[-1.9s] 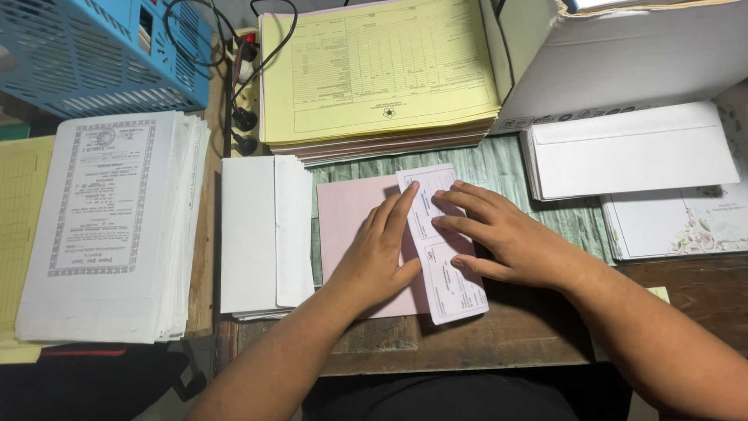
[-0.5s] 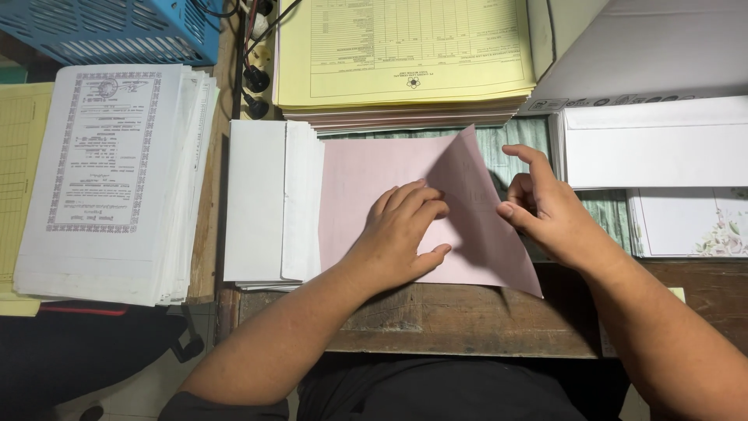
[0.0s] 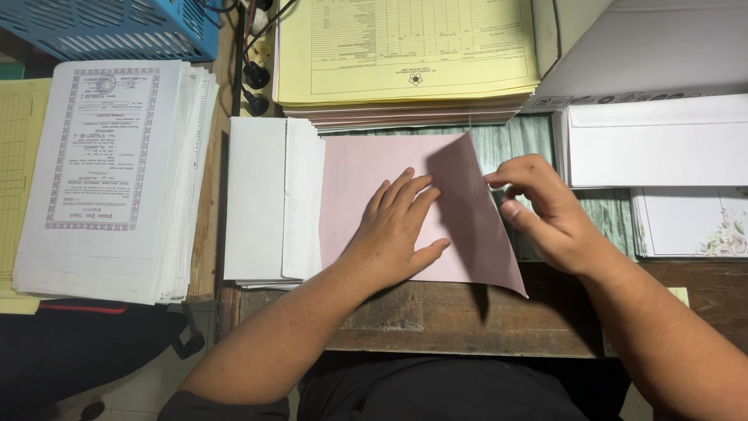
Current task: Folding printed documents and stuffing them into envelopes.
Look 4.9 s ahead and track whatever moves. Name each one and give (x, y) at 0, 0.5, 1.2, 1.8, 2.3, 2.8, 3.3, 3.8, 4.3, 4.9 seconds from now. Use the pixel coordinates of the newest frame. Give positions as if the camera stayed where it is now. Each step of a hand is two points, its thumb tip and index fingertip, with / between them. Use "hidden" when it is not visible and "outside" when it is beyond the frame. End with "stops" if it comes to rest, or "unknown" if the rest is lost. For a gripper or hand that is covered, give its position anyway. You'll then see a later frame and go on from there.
left hand: (443, 245)/(436, 196) (418, 240)/(416, 185) (422, 243)/(426, 186) (429, 251)/(438, 193) (433, 254)/(437, 198) (439, 257)/(439, 197) (441, 259)/(440, 197) (442, 260)/(439, 197) (441, 261)/(441, 197) (447, 291)/(440, 198)
right hand: (510, 202)/(490, 178) (483, 226)/(471, 220) (466, 228)/(454, 192) (464, 246)/(460, 194) (463, 249)/(458, 196) stops

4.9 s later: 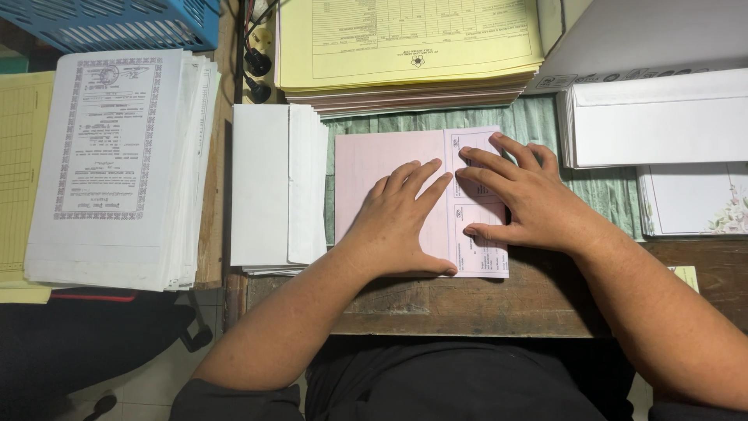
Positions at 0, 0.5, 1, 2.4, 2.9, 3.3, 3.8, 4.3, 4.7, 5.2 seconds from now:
pink printed document: (421, 203) (421, 203) (421, 203) (418, 203) (417, 206) (418, 202) (420, 202) (421, 203) (426, 198) (438, 162)
left hand: (454, 272)/(445, 180) (459, 270)/(446, 178) (455, 258)/(445, 178) (456, 259)/(445, 174) (456, 261)/(445, 176) (455, 259)/(444, 173) (453, 259)/(444, 178) (454, 261)/(444, 179) (460, 260)/(449, 159) (495, 307)/(477, 291)
right hand: (465, 234)/(460, 174) (465, 234)/(460, 174) (463, 226)/(463, 161) (466, 239)/(485, 162) (479, 311)/(489, 225) (517, 316)/(517, 292) (454, 241)/(466, 175) (494, 189)/(497, 135) (491, 196)/(528, 118) (499, 215)/(499, 204)

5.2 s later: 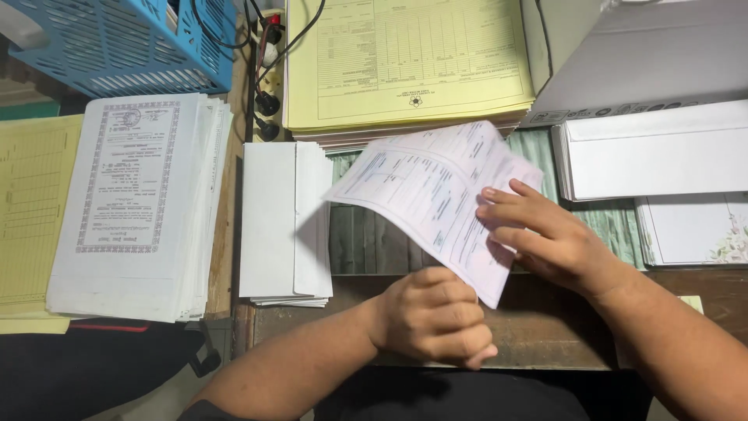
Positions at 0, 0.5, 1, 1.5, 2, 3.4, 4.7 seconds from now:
pink printed document: (435, 199) (454, 221) (443, 230) (432, 226) (427, 227) stops
left hand: (491, 343)/(475, 326) (450, 259)/(451, 214) (449, 271)/(441, 229) (421, 232)/(430, 185) (456, 267)/(436, 197) (445, 250)/(436, 195) (454, 274)/(433, 195)
right hand: (496, 248)/(496, 237) (501, 253)/(492, 235) (490, 247)/(470, 223) (471, 244)/(468, 206) (470, 245)/(469, 199) (468, 248)/(468, 199) (469, 283)/(463, 202)

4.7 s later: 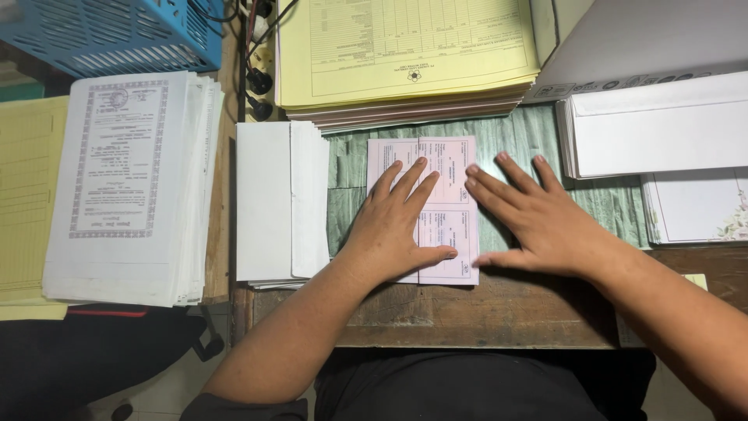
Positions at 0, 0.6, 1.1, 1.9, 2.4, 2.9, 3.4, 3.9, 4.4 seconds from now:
pink printed document: (423, 210) (422, 210) (422, 201) (433, 215) (440, 202) (451, 201) (452, 202) stops
left hand: (454, 257)/(432, 176) (456, 279)/(434, 170) (455, 282)/(435, 160) (332, 165)/(371, 142) (404, 192)/(380, 135) (432, 207)/(448, 186) (446, 229)/(449, 184) (452, 239)/(456, 184) (456, 239)/(459, 184)
right hand: (469, 266)/(464, 183) (496, 282)/(490, 250) (451, 210)/(500, 128) (479, 195)/(482, 204) (477, 216)/(463, 190) (479, 215)/(465, 198) (484, 230)/(472, 179) (487, 234)/(476, 160) (483, 236)/(477, 160)

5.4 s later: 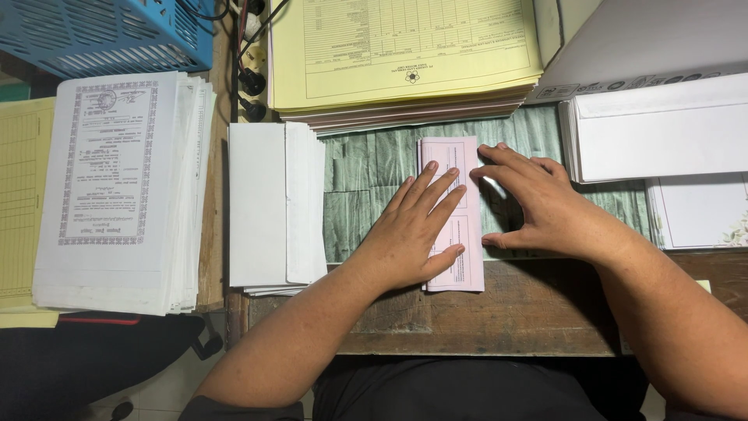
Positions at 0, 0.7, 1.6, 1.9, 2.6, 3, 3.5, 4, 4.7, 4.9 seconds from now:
left hand: (461, 249)/(463, 190) (462, 252)/(466, 192) (460, 251)/(465, 191) (461, 251)/(465, 191) (462, 249)/(467, 189) (461, 250)/(468, 189) (462, 250)/(467, 189) (464, 250)/(468, 189) (462, 251)/(463, 186) (453, 226)/(438, 161)
right hand: (483, 250)/(479, 175) (478, 246)/(475, 182) (480, 255)/(477, 177) (483, 254)/(480, 170) (483, 253)/(479, 169) (484, 252)/(479, 170) (484, 251)/(479, 169) (483, 251)/(479, 166) (454, 243)/(460, 166) (456, 242)/(462, 168)

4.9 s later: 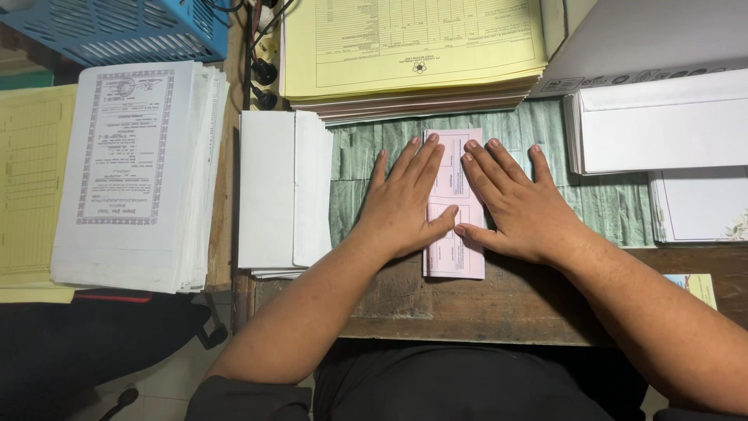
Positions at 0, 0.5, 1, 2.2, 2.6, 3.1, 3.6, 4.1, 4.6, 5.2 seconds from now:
pink printed document: (453, 203) (457, 209) (456, 208) (461, 200) (462, 202) (463, 232) (480, 248) (491, 221) (511, 261) (511, 261)
white envelope: (673, 119) (673, 119) (673, 119) (694, 124) (675, 135) (473, 181) (497, 187) (632, 152) (460, 187) (464, 177)
left hand: (456, 214)/(443, 151) (442, 260)/(435, 196) (449, 288)/(426, 280) (455, 219)/(474, 197) (470, 231)/(477, 201) (505, 250)/(450, 259) (484, 274)/(482, 178) (476, 275)/(496, 215) (459, 200)/(452, 170) (433, 200)/(402, 126)
right hand: (458, 231)/(466, 159) (459, 232)/(465, 160) (457, 232)/(464, 158) (661, 164)/(667, 167) (668, 151)/(665, 145) (485, 216)/(498, 182) (507, 194)/(500, 172) (598, 169)/(542, 145) (466, 197)/(467, 177) (475, 205)/(468, 191)

